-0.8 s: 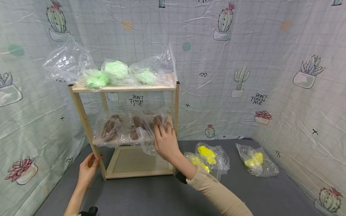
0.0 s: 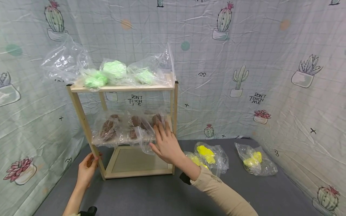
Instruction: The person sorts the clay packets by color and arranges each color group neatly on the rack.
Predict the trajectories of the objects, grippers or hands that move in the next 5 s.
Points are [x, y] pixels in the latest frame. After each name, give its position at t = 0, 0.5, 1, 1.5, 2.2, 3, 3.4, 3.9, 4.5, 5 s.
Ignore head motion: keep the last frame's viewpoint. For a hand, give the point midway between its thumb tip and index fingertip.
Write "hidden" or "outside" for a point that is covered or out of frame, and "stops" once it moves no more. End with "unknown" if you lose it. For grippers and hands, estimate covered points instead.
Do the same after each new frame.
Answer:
yellow clay packet in clear bag: [197, 163] [197, 163] [197, 163] [197, 163] [196, 170] [196, 171] [196, 173] [191, 175] [166, 173] [149, 166]
right hand: [151, 135] [163, 145] [193, 158] [197, 167] [194, 172] [193, 176] [194, 180] [190, 184] [164, 183] [144, 170]

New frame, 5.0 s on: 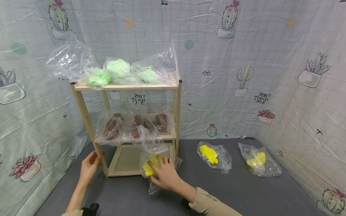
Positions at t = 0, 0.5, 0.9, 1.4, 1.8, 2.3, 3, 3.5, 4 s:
yellow clay packet in clear bag: [152, 166] [150, 164] [151, 165] [150, 165] [143, 163] [128, 160] [123, 159] stops
right hand: [147, 169] [146, 165] [148, 167] [154, 173] [144, 174] [127, 172] [122, 170] [137, 172] [172, 171]

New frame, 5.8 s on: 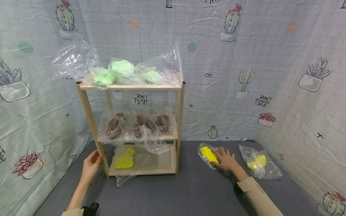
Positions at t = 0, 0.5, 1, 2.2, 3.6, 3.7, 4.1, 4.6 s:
yellow clay packet in clear bag: [209, 156] [209, 156] [209, 157] [209, 166] [183, 178] [178, 178] [164, 176] [151, 166]
right hand: [211, 157] [209, 159] [210, 160] [208, 170] [182, 185] [177, 185] [162, 182] [147, 171]

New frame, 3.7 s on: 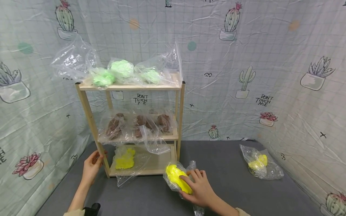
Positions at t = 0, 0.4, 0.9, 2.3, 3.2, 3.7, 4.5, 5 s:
yellow clay packet in clear bag: [178, 179] [164, 176] [151, 166] [143, 156] stops
right hand: [177, 185] [162, 182] [148, 171] [139, 156] [138, 159] [143, 160] [178, 167] [207, 167]

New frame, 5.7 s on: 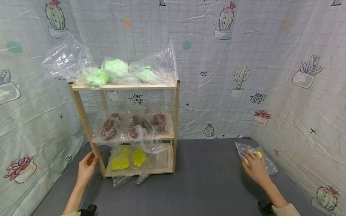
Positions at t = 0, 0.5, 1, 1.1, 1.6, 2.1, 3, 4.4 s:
yellow clay packet in clear bag: [254, 159] [254, 159] [252, 158] [251, 158] [251, 159] [250, 159] [247, 162] [215, 171]
right hand: [241, 158] [250, 155] [245, 156] [245, 157] [243, 160] [243, 162] [240, 166] [207, 181]

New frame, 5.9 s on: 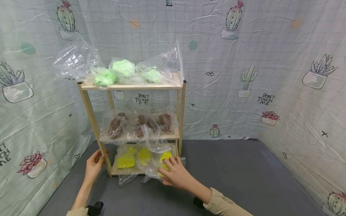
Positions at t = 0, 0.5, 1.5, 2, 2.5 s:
yellow clay packet in clear bag: [165, 163] [166, 153] stops
right hand: [159, 175] [154, 160] [160, 159] [157, 163] [160, 166]

